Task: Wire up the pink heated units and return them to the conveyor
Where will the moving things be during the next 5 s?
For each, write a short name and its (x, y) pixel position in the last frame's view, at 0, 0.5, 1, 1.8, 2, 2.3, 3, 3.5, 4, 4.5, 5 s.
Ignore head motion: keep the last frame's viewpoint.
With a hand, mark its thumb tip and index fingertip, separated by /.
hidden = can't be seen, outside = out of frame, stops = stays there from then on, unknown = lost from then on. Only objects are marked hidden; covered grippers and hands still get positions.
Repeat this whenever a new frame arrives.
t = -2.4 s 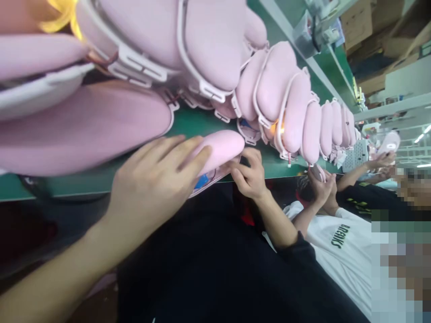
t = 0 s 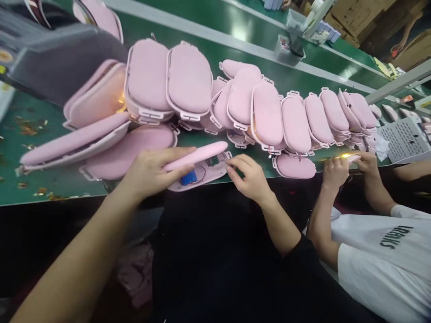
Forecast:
pink heated unit: (199, 165) (195, 162) (191, 161) (191, 161) (190, 161) (191, 160) (191, 160) (191, 159) (192, 161) (190, 158) (186, 157)
left hand: (186, 164)/(187, 149) (187, 155)/(187, 147) (183, 151)/(190, 145) (187, 156)/(191, 143) (186, 155)/(191, 145) (187, 151)/(191, 143) (179, 153)/(176, 144) (177, 153)/(175, 144) (180, 155)/(176, 145) (174, 148)/(175, 143) (174, 149)/(177, 144)
right hand: (230, 167)/(225, 164) (224, 151)/(221, 147) (210, 161)/(208, 164) (209, 155)/(205, 157) (211, 153)/(207, 159) (210, 153)/(207, 160) (211, 154)/(209, 158) (216, 158)/(205, 161) (209, 170)/(210, 161) (193, 156)/(185, 151) (194, 153)/(192, 153)

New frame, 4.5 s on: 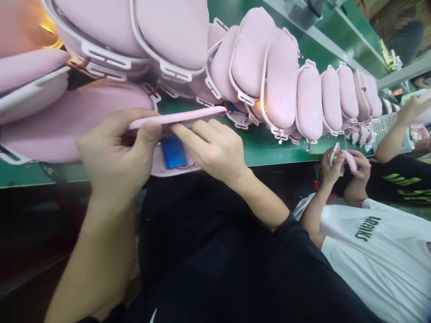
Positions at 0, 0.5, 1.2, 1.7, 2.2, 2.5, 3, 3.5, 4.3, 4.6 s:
pink heated unit: (181, 136) (168, 135) (176, 135) (186, 141) (184, 142) (185, 141) (193, 144) (191, 145) stops
left hand: (156, 119)/(156, 113) (156, 122)/(159, 114) (174, 141)/(169, 125) (175, 149)/(172, 129) (176, 151)/(170, 130) (180, 155)/(171, 133) (188, 161)/(179, 139) (187, 161)/(178, 138) (175, 158)/(172, 139) (186, 165)/(177, 144)
right hand: (184, 134)/(172, 126) (186, 129)/(182, 129) (189, 132)/(196, 141) (212, 136)/(212, 142) (214, 137)/(213, 144) (216, 136)/(209, 143) (216, 138)/(208, 139) (217, 137)/(205, 139) (213, 136)/(207, 140) (210, 151)/(212, 151)

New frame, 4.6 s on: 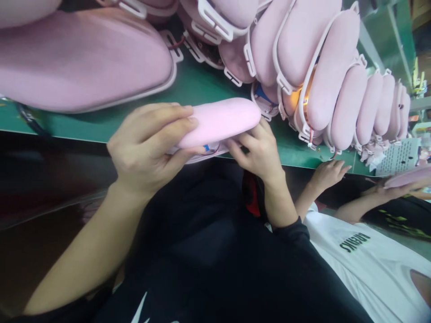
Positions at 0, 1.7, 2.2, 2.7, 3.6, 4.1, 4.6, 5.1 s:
pink heated unit: (215, 127) (368, 168) stops
pink heated unit: hidden (377, 62) (364, 8) (323, 40) (219, 123) (206, 117) (218, 112) (219, 111)
left hand: (206, 149)/(203, 121) (366, 71)/(368, 50) outside unknown

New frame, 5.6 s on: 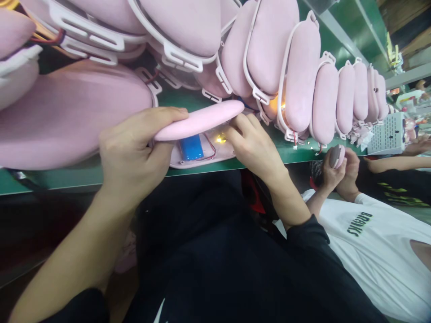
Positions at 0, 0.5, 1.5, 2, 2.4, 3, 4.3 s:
pink heated unit: (200, 131) (199, 130) (198, 129) (205, 133) (206, 133) (204, 131) (215, 144)
left hand: (170, 128)/(189, 113) (170, 126)/(186, 112) (168, 123)/(179, 111) (171, 136)/(196, 121) (169, 137)/(195, 122) (171, 137)/(192, 120) (199, 168)/(216, 144)
right hand: (230, 132)/(221, 131) (227, 130)/(220, 136) (210, 139)/(193, 126) (231, 144)/(213, 137) (230, 135)/(225, 136) (231, 134)/(232, 138) (233, 144)/(240, 124)

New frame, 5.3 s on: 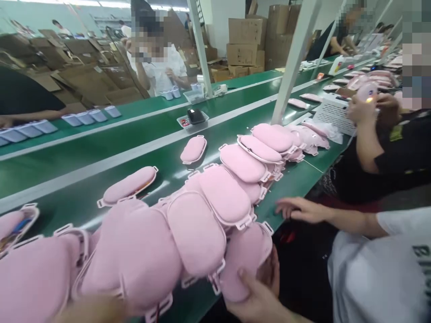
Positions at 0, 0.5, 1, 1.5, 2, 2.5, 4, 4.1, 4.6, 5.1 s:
pink heated unit: (194, 150) (200, 148) (143, 318) outside outside outside (132, 318) (132, 316) outside (132, 318)

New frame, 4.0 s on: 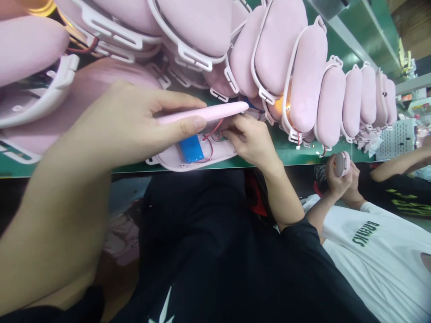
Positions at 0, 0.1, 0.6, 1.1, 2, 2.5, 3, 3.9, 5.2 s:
pink heated unit: (199, 131) (199, 130) (196, 133) (205, 132) (204, 130) (199, 129) (199, 130) (202, 135) (292, 164)
left hand: (205, 116)/(204, 109) (204, 115)/(203, 109) (206, 120)/(198, 108) (211, 133)/(205, 110) (208, 124)/(200, 107) (209, 122)/(201, 108) (213, 127)/(201, 110) (222, 138)/(201, 123) unknown
right hand: (226, 128)/(216, 128) (228, 131)/(214, 130) (209, 144)/(213, 138) (230, 139)/(224, 141) (226, 129)/(219, 126) (227, 123)/(219, 128) (228, 128)/(213, 127) (216, 159)/(219, 136) (367, 184)/(364, 167)

